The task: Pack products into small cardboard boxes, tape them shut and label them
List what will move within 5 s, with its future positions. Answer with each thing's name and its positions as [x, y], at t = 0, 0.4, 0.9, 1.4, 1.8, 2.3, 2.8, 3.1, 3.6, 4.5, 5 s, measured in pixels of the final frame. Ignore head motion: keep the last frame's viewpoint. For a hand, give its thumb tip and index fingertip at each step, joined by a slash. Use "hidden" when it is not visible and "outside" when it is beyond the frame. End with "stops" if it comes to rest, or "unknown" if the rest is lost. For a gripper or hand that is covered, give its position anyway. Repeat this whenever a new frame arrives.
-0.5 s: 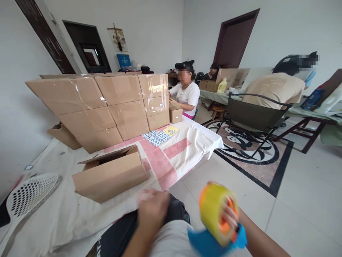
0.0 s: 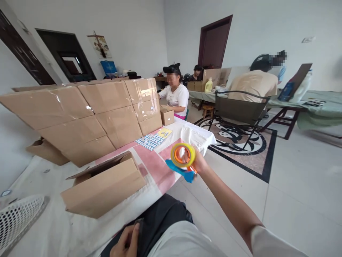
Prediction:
tape dispenser with yellow roll: [182, 161] [165, 145] [165, 145] [169, 144] stops
plain small cardboard box: [104, 186] [104, 186] [104, 186] [104, 186] [104, 186] [104, 186] [104, 186] [106, 184] [110, 181] stops
strip of clear tape: hidden [136, 222] [138, 224] [139, 222] [132, 227] [131, 221] [107, 210] [101, 181] [98, 159] [93, 171] [102, 174]
right hand: [190, 143]/[186, 154] [163, 133]/[163, 135] [161, 139]/[167, 131] [164, 140]/[167, 132] [141, 175]/[139, 172] [120, 205]/[123, 210] [115, 207]/[117, 213] [102, 172]/[107, 173] [90, 157]/[102, 158] [90, 166]/[101, 165] [96, 171]/[103, 169]

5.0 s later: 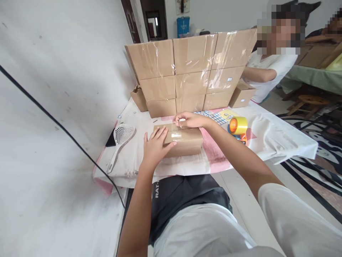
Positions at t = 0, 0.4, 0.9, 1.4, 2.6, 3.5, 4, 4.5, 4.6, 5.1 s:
plain small cardboard box: [178, 140] [178, 140] [178, 141] [178, 140] [178, 139] [176, 134] [175, 129] [177, 128] [177, 128] [178, 125]
strip of clear tape: [177, 131] [177, 130] [177, 132] [178, 132] [180, 129] [186, 126] hidden hidden hidden hidden
left hand: [175, 142]/[168, 129] [174, 142]/[168, 129] [174, 142]/[168, 129] [174, 141]/[168, 129] [177, 147]/[178, 136] [188, 143]/[184, 124] [186, 145]/[183, 128] [187, 143]/[183, 126] [187, 144]/[183, 126] [190, 139]/[185, 122]
right hand: [175, 127]/[177, 127] [177, 123]/[181, 125] [175, 124]/[178, 126] [174, 126]/[177, 126] [180, 119]/[185, 117] [185, 114]/[188, 116] [231, 114]/[231, 113] [231, 114]/[230, 115] [229, 117]/[228, 118] [227, 120]/[225, 121]

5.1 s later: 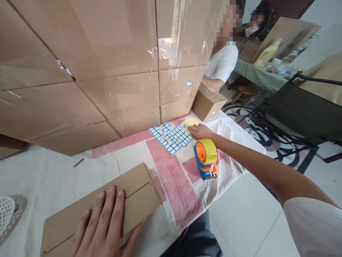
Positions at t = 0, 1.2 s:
plain small cardboard box: [102, 214] [95, 220]
small blue-edged label: [186, 128] [153, 194]
left hand: [137, 225]/[121, 194] [119, 227]/[112, 199]
right hand: [192, 133]/[190, 134] [150, 201]/[154, 198]

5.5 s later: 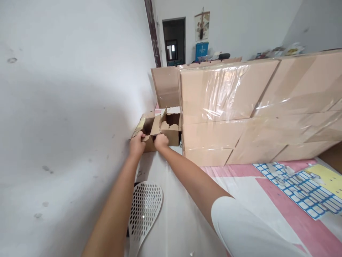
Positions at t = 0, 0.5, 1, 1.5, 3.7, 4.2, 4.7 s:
tape-covered small cardboard box: [146, 131] [137, 182] outside hidden hidden hidden outside
left hand: [144, 141]/[146, 138] [141, 200]/[137, 192] unknown

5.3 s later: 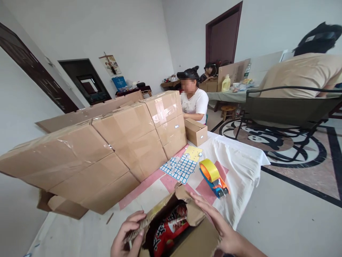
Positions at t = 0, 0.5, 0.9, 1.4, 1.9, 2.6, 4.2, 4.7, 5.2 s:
tape dispenser with yellow roll: [213, 178] [213, 178] [213, 178] [213, 178] [210, 180] [217, 197] [211, 181] stops
tape-covered small cardboard box: [174, 228] [172, 228] [168, 234] [167, 225] [163, 205] [156, 212] stops
strip of clear tape: hidden hidden hidden hidden hidden hidden hidden outside [168, 250]
left hand: [141, 229]/[139, 230] [153, 228]/[158, 207] [138, 235]/[155, 213] [180, 250]/[167, 215] [162, 217]/[161, 196] [217, 222]/[220, 243] unknown
right hand: [207, 242]/[198, 204] [193, 214]/[185, 200] [192, 210]/[188, 190] [198, 197]/[199, 181] [207, 181]/[205, 179] [228, 204]/[213, 203] [209, 226]/[203, 210] outside outside/[166, 242]

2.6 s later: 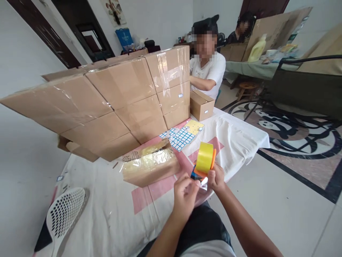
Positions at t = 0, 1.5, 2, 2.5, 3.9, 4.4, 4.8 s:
tape dispenser with yellow roll: [204, 164] [202, 151] stops
strip of clear tape: hidden hidden [161, 198] [154, 190] [151, 199] [152, 195] [147, 181]
right hand: [212, 169]/[200, 168] [189, 181]/[188, 170] [161, 204]/[158, 197] [158, 200]/[153, 185] [141, 204]/[147, 201] [146, 193]/[153, 191] [149, 173]/[152, 176]

